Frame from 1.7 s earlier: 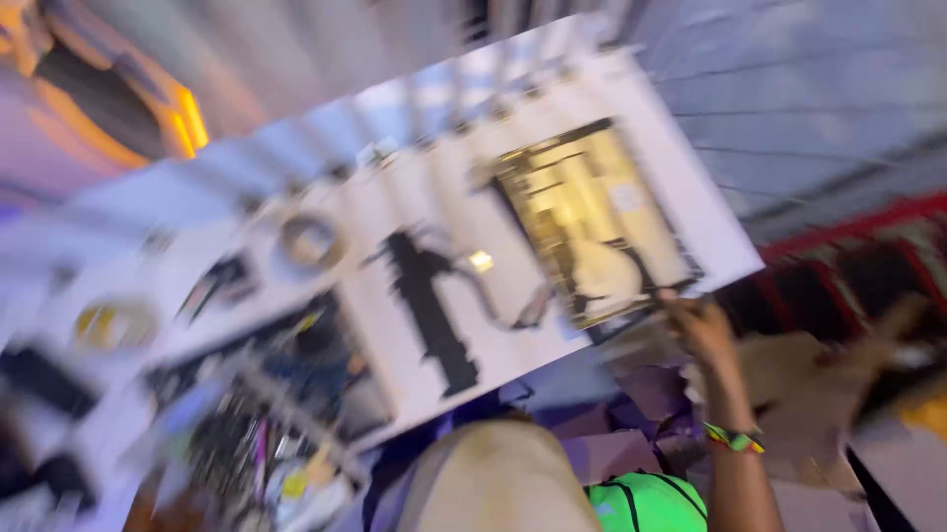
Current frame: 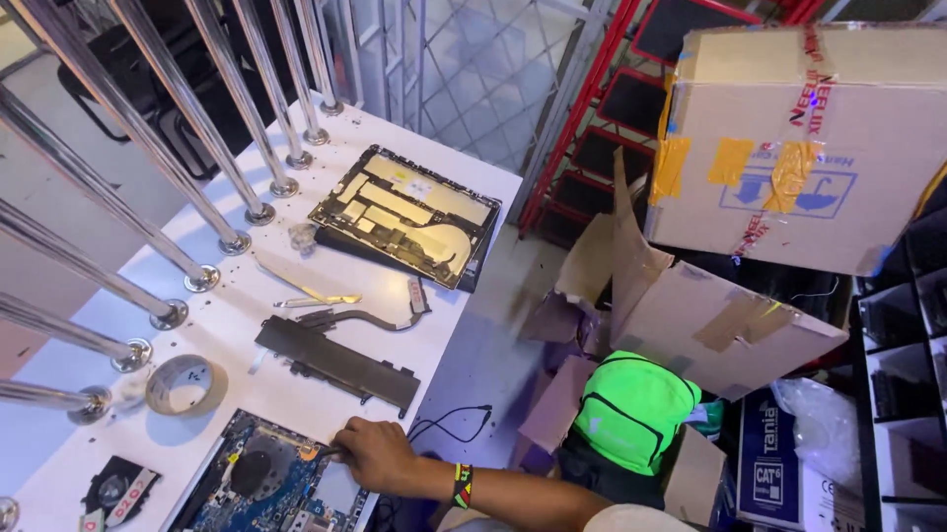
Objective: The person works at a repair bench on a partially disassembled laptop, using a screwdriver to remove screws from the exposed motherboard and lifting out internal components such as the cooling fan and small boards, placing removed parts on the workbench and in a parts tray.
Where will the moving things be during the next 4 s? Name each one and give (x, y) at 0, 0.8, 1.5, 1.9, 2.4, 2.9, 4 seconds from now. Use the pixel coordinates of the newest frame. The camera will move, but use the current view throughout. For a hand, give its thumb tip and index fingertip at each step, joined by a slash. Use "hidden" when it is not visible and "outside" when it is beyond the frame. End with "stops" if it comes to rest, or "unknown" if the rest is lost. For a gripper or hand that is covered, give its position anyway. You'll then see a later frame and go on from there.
open laptop with blue motherboard: (278, 488) (300, 477) (299, 478) (280, 492) stops
black precision screwdriver: hidden hidden hidden (365, 398) (336, 437) (327, 483) (331, 469)
left hand: (238, 512)/(238, 468) outside outside outside outside outside outside
right hand: (336, 453)/(333, 445) (375, 385)/(385, 382) (380, 390)/(377, 382) (365, 406)/(347, 399) (319, 448)/(324, 445) (310, 492)/(318, 484) (314, 478)/(319, 470)

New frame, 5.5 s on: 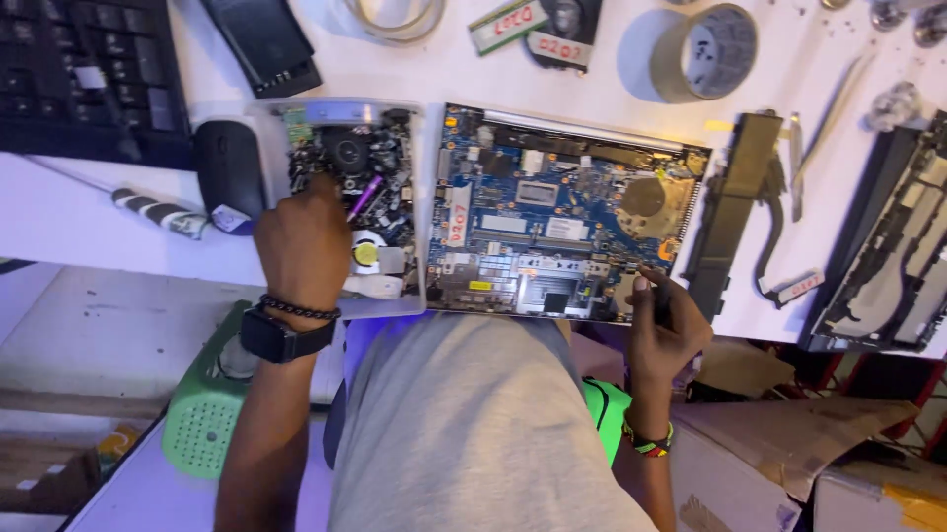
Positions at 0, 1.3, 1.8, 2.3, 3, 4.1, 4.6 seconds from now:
black precision screwdriver: (661, 300) (729, 302) (726, 298) (728, 307) (726, 320) (675, 331) (641, 375)
left hand: (326, 205)/(327, 208) (320, 222)/(322, 219) (314, 212)/(324, 199) (308, 209)/(318, 198) (334, 228)/(331, 211) (587, 287)/(588, 267) (539, 319)/(543, 294)
right hand: (640, 277)/(641, 275) (718, 280)/(710, 280) (713, 277)/(705, 275) (713, 286)/(708, 283) (703, 299)/(708, 298) (673, 336)/(669, 317) (645, 386)/(669, 387)

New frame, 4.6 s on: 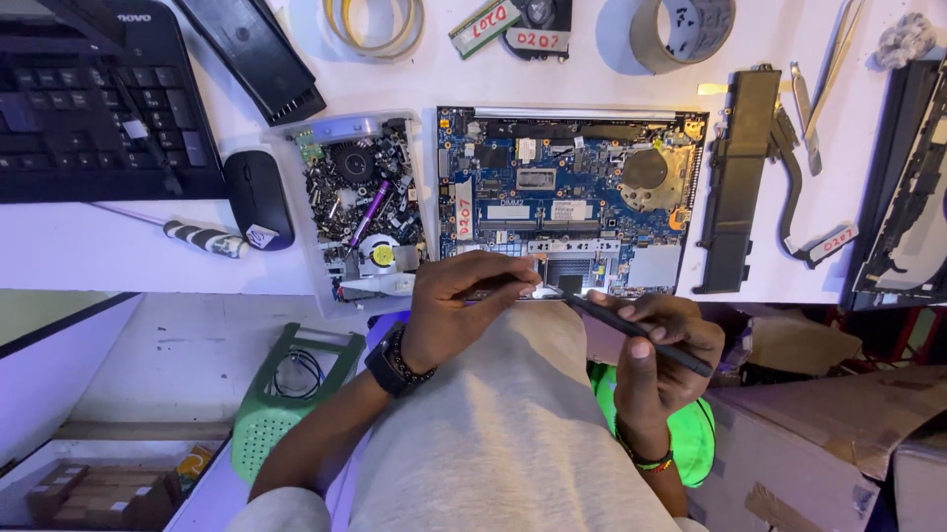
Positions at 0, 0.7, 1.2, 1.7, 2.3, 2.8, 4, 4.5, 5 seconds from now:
black precision screwdriver: (633, 330) (672, 321) (656, 316) (637, 304) (691, 272) (687, 268) (593, 137) (540, 200) (485, 235)
left hand: (531, 288)/(530, 262) (570, 294)/(574, 282) (562, 309)/(560, 299) (559, 318)/(557, 309) (608, 490)/(658, 480) (704, 505)/(723, 498) (551, 205)/(520, 159) (451, 262)/(436, 243) (393, 290)/(388, 267)
right hand: (636, 338)/(663, 339) (678, 323)/(693, 323) (653, 316)/(676, 316) (624, 314)/(631, 298) (678, 279)/(687, 269) (672, 273)/(677, 262) (572, 140)/(604, 120) (524, 210)/(548, 180) (471, 241)/(492, 215)

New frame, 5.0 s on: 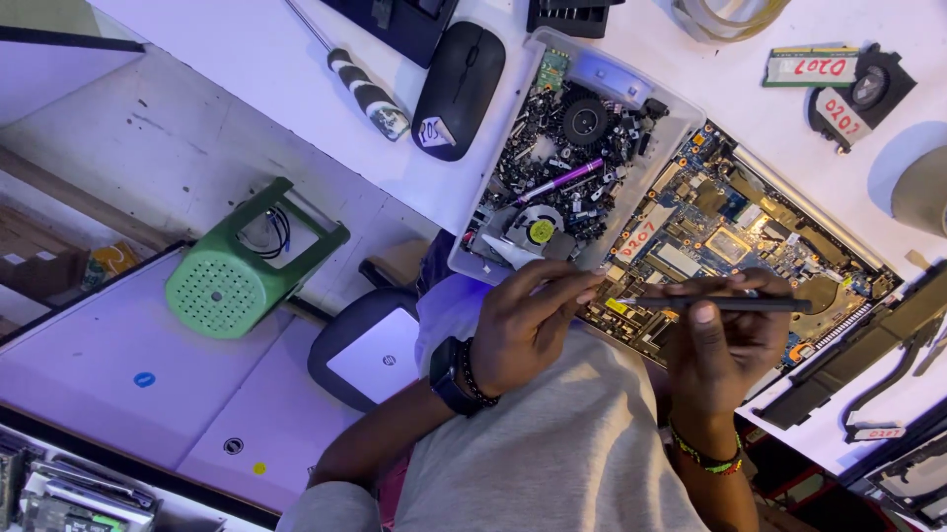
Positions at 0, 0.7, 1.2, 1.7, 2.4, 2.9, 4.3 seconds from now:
black precision screwdriver: (718, 303) (727, 309) (752, 308) (676, 246) (635, 261) (627, 283) (586, 275)
purple-handled small screwdriver: (561, 180) (561, 180) (561, 180) (574, 174) (563, 237) stops
left hand: (568, 290)/(597, 273) (566, 215)/(587, 194) (530, 182)/(546, 150) (536, 216)/(550, 187) (542, 207)/(547, 199) (537, 210)/(550, 197) (519, 201)/(527, 194)
right hand: (702, 302)/(734, 286) (683, 305)/(689, 296) (707, 313)/(723, 303) (624, 232)/(640, 219) (605, 236)/(616, 217) (609, 252)/(614, 230) (586, 263)/(583, 232)

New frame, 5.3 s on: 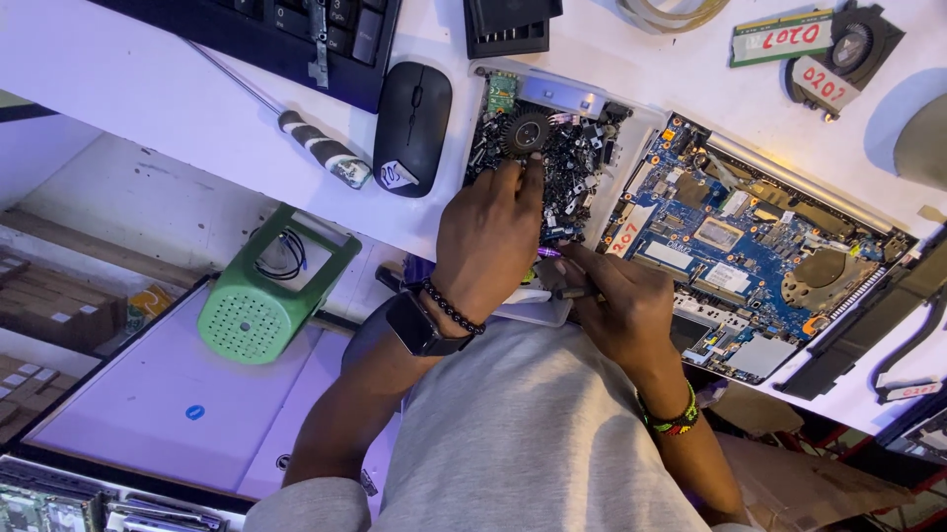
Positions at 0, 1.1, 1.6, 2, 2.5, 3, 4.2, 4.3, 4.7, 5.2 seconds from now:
black precision screwdriver: (574, 293) (573, 291) (574, 291) (574, 290) (574, 291) (575, 289) (713, 374) (752, 398) (748, 431) (717, 443)
left hand: (524, 202)/(538, 161) (538, 186)/(549, 158) (525, 190)/(530, 169) (542, 184)/(546, 167) (536, 181)/(538, 164) (551, 185)/(548, 178) (598, 304)/(592, 283) (605, 315)/(591, 299) (615, 366)/(596, 353) (614, 386)/(582, 367)
right hand: (573, 274)/(566, 253) (568, 271)/(566, 251) (569, 268)/(566, 250) (565, 267)/(561, 250) (566, 267)/(563, 248) (568, 269)/(566, 248) (781, 398)/(663, 308) (794, 441)/(721, 363) (734, 434)/(720, 389) (709, 431)/(690, 402)

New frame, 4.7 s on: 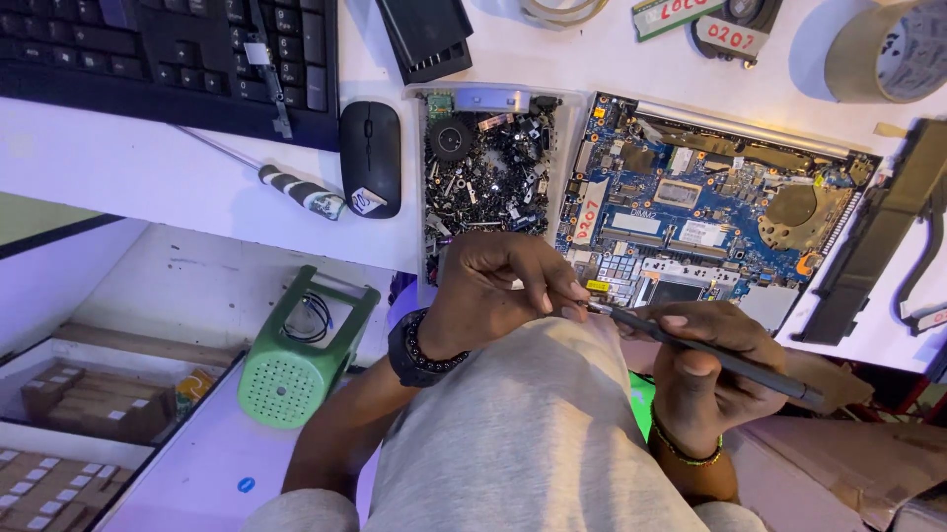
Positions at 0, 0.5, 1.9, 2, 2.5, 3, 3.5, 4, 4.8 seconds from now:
black precision screwdriver: (710, 356) (688, 376) (832, 193) (825, 197) (811, 210) (841, 224) (845, 242) (814, 239) (814, 227)
left hand: (559, 313)/(545, 308) (577, 341)/(540, 326) (709, 213)/(720, 171) (711, 214)/(723, 169) (707, 218)/(725, 201) (702, 220)/(714, 210) (698, 219)/(702, 210) (714, 222)/(724, 204) (712, 219)/(719, 203)
right hand: (694, 359)/(681, 326) (674, 364)/(659, 346) (839, 190)/(821, 182) (833, 194)/(816, 186) (827, 206)/(803, 201) (836, 226)/(824, 217) (804, 242)/(820, 232) (776, 240)/(799, 233) (796, 223)/(806, 219)

